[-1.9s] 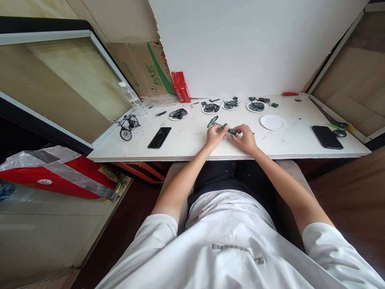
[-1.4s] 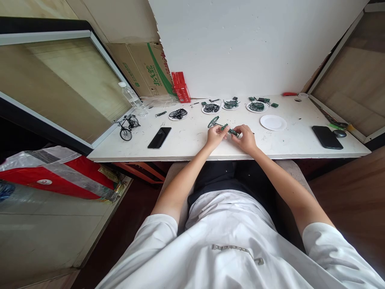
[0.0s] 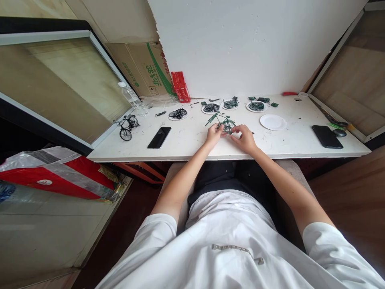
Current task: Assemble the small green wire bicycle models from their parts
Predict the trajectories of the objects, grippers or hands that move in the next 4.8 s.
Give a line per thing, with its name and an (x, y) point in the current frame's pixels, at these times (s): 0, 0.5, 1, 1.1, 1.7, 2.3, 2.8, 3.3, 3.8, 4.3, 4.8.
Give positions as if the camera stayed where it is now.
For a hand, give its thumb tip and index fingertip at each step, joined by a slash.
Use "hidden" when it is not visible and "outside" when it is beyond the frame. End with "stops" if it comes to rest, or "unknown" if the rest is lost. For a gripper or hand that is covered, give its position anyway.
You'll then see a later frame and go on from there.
green wire bicycle model: (221, 122) (211, 120) (211, 119) (211, 120) (212, 122) (211, 122) (213, 122) (219, 125) stops
left hand: (226, 122)/(224, 126) (212, 117)/(213, 123) (213, 116)/(213, 124) (213, 116)/(214, 124) (214, 119)/(214, 124) (213, 120)/(213, 124) (216, 122)/(215, 125) (221, 126)/(220, 129) stops
right hand: (229, 135)/(231, 131) (231, 138)/(227, 134) (228, 141)/(225, 137) (229, 140)/(225, 138) (227, 140)/(223, 135) (224, 138)/(220, 136) (249, 120)/(245, 119) (235, 124)/(237, 126) stops

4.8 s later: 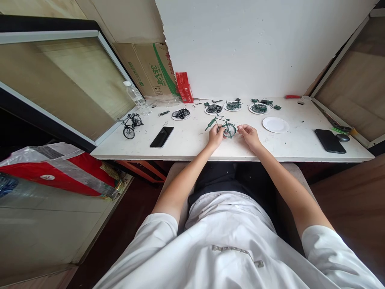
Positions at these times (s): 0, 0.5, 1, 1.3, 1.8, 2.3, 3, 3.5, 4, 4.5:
left hand: (224, 127)/(223, 129) (224, 127)/(223, 129) (224, 127)/(223, 129) (225, 127)/(223, 129) (225, 127)/(223, 129) (227, 128)/(224, 129) (232, 131)/(228, 128) (229, 126)/(227, 127) stops
right hand: (238, 126)/(238, 129) (238, 126)/(238, 130) (235, 129)/(237, 130) stops

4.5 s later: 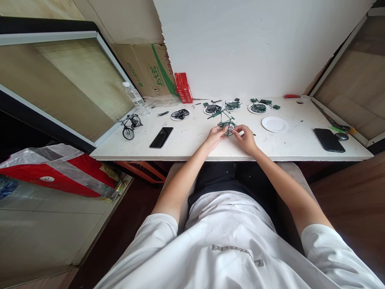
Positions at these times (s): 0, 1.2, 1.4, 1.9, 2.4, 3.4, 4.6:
green wire bicycle model: (224, 120) (224, 120) (224, 120) (224, 120) (224, 120) (211, 120) (213, 119)
left hand: (228, 127)/(229, 126) (230, 127)/(229, 127) (231, 129)/(229, 127) (232, 130)/(229, 128) (231, 130)/(229, 127) (222, 125)/(218, 126) (224, 126)/(219, 127)

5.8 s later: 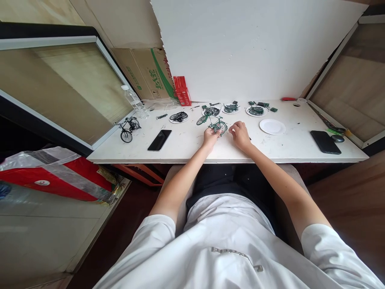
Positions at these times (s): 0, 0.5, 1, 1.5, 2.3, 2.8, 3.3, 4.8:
green wire bicycle model: (212, 121) (223, 118) (223, 114) (222, 113) (222, 113) (222, 114) (222, 114) (218, 115)
left hand: (225, 128)/(219, 129) (235, 128)/(231, 126) (236, 126)/(233, 123) (237, 126)/(232, 126) (235, 126)/(231, 125) (235, 127)/(231, 126) (235, 127)/(230, 128) (232, 125)/(225, 125)
right hand: (232, 130)/(229, 131) (242, 124)/(239, 123) (239, 125)/(237, 125) (238, 127)/(235, 126) (235, 126)/(234, 126) (235, 127)/(234, 127) (234, 127)/(234, 127) (247, 134)/(248, 134)

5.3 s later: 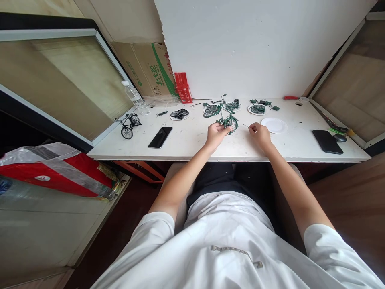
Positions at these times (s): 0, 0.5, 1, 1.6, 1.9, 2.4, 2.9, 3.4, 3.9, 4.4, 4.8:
small black screwdriver: (249, 127) (240, 131) (238, 132) (237, 133) (238, 134) (238, 135) (236, 132) stops
left hand: (234, 127)/(229, 126) (230, 131)/(226, 130) stops
right hand: (251, 130)/(249, 129) (236, 130)/(236, 131) (234, 131)/(234, 133) (235, 132)/(233, 133) (234, 132)/(232, 133) (234, 133)/(233, 135) (235, 131)/(237, 138) (234, 134)/(235, 136) stops

